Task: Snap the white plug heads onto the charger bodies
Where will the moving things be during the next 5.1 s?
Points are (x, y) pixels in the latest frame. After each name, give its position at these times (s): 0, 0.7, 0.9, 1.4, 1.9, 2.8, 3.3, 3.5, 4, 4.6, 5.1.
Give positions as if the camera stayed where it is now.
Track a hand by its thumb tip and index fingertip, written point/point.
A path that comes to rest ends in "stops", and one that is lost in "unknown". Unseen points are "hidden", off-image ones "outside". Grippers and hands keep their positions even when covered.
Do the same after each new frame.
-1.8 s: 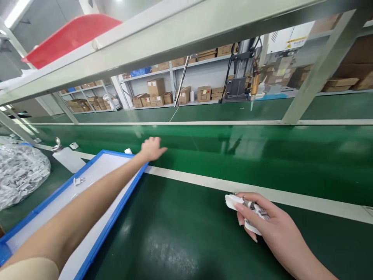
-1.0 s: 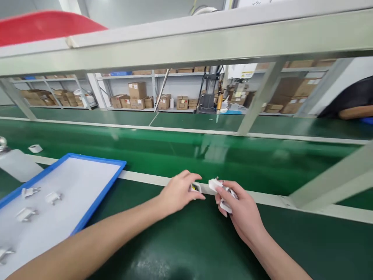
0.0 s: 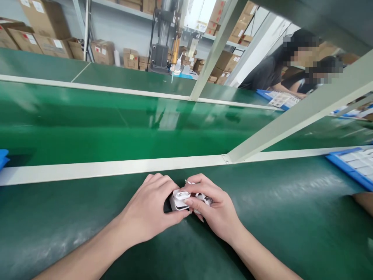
white charger body: (179, 202) (178, 202) (177, 201) (177, 202) (176, 191) (174, 189) (158, 161) (138, 127) (230, 139) stops
white charger body: outside outside outside outside outside outside outside outside outside (59, 139) (206, 200)
bunch of white plug heads: (195, 198) (196, 196) (197, 195) (196, 196) (208, 185) (208, 184) (206, 184) (205, 179) (204, 183) (208, 189) (224, 184)
left hand: (185, 209)/(176, 201) (189, 213)/(185, 197) (186, 207)/(188, 197) (186, 206)/(188, 196) (181, 198)/(181, 182) (174, 188)/(168, 189) (160, 161)/(150, 148) (143, 134)/(141, 125) (116, 133)/(111, 113) (80, 141)/(82, 136) (198, 203)/(195, 194)
right hand: (186, 200)/(182, 193) (190, 197)/(184, 196) (191, 198)/(183, 195) (188, 199)/(182, 195) (205, 170)/(197, 166) (206, 172)/(201, 167) (203, 170)/(196, 164) (204, 168)/(195, 160) (204, 170)/(191, 162) (209, 176)/(197, 169) (219, 175)/(211, 156)

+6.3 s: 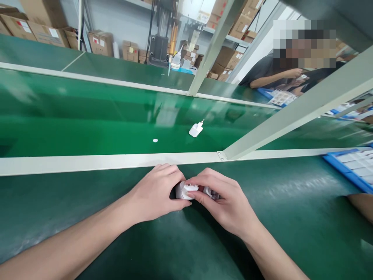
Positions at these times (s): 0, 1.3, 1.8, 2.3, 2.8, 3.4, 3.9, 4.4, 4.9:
white charger body: (182, 191) (186, 196) (181, 195) (173, 199) (180, 198) (174, 199) (175, 198) (173, 198) (171, 195)
bunch of white plug heads: (203, 191) (209, 190) (212, 192) (199, 197) (209, 189) (207, 202) (199, 196) (195, 197) (191, 195)
left hand: (188, 199)/(178, 193) (194, 197)/(199, 187) (194, 196)/(197, 185) (191, 205)/(186, 196) (190, 206)/(189, 196) (188, 207)/(188, 198) (190, 206)/(185, 198) (189, 206)/(185, 197) (192, 206)/(186, 198)
right hand: (189, 189)/(184, 187) (200, 170)/(197, 171) (193, 191)/(194, 188) (187, 196)/(185, 192) (196, 186)/(195, 183) (188, 207)/(181, 193) (189, 196)/(191, 196) (189, 197)/(187, 198) (189, 196)/(193, 203)

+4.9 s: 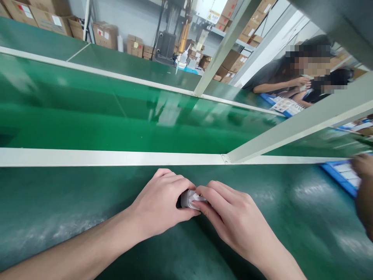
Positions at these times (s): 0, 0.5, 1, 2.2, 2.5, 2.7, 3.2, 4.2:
white charger body: (187, 199) (191, 207) hidden hidden hidden hidden hidden hidden
white charger body: hidden hidden hidden hidden outside (103, 128) (185, 198) (186, 204)
bunch of white plug heads: (199, 198) (205, 202) (216, 192) (208, 208) (205, 208) (206, 213) (225, 207) (226, 202)
left hand: (199, 209)/(193, 200) (197, 208)/(192, 200) (197, 205)/(192, 192) unknown
right hand: (197, 199)/(201, 206) (194, 200)/(197, 206) (199, 184)/(199, 181) (202, 183)/(188, 182) (200, 182)/(191, 182) (194, 183)/(193, 193) (220, 184)/(199, 172) (218, 184)/(198, 178)

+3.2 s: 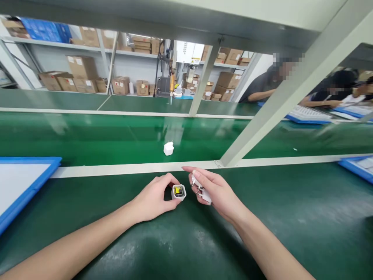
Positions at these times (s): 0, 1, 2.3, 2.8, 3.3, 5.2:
white charger body: (178, 192) (175, 188) (171, 191) (171, 192) (175, 193) (204, 144)
bunch of white plug heads: (201, 189) (199, 183) (180, 195) (178, 195) (205, 182) (191, 178)
left hand: (180, 200)/(179, 190) (174, 205)/(182, 194) (182, 206)/(178, 202) (180, 205)/(179, 202) (184, 208)/(178, 200) unknown
right hand: (191, 171)/(184, 170) (192, 172)/(182, 173) (178, 195)/(182, 201) (176, 196)/(183, 205) (199, 165)/(198, 168) (180, 175)/(186, 179)

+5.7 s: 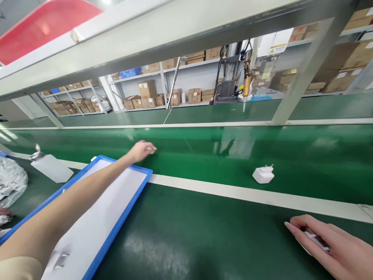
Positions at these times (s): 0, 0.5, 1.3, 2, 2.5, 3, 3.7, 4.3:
white charger body: (150, 149) (297, 230) (286, 239) (286, 254) (283, 254) (282, 253) (285, 250) (291, 251)
bunch of white plug heads: (314, 240) (312, 240) (310, 240) (302, 253) (294, 252) (292, 249) (295, 246) (290, 231)
left hand: (157, 152)/(157, 151) (302, 244)/(306, 247) (288, 251)/(280, 226) (295, 267)/(291, 248) (293, 266)/(285, 249) (293, 265)/(282, 250) (302, 270)/(285, 242) (301, 261)/(279, 218)

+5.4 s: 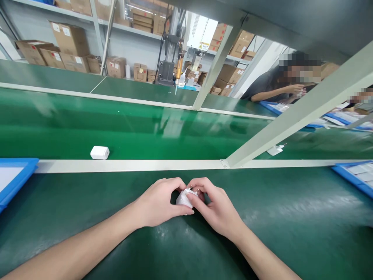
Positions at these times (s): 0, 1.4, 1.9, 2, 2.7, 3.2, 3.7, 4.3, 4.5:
white charger body: (185, 200) (181, 199) (180, 199) (180, 201) (113, 138) (92, 144) stops
white charger body: (100, 152) (100, 152) (100, 152) (100, 152) (100, 152) (186, 149) (179, 169) (165, 205) (170, 206)
white plug head: hidden hidden hidden hidden hidden outside outside (154, 216) (185, 176)
left hand: (193, 211)/(187, 198) (192, 208)/(183, 197) (193, 210)/(183, 196) (192, 209)/(184, 196) (132, 140)/(124, 136) (111, 149)/(113, 122) outside (159, 238)/(159, 205) (194, 189)/(185, 171)
right hand: (189, 193)/(188, 191) (187, 198)/(187, 201) (186, 200)/(193, 207) (184, 199)/(190, 203) (196, 175)/(193, 174) (186, 149)/(186, 142) unknown

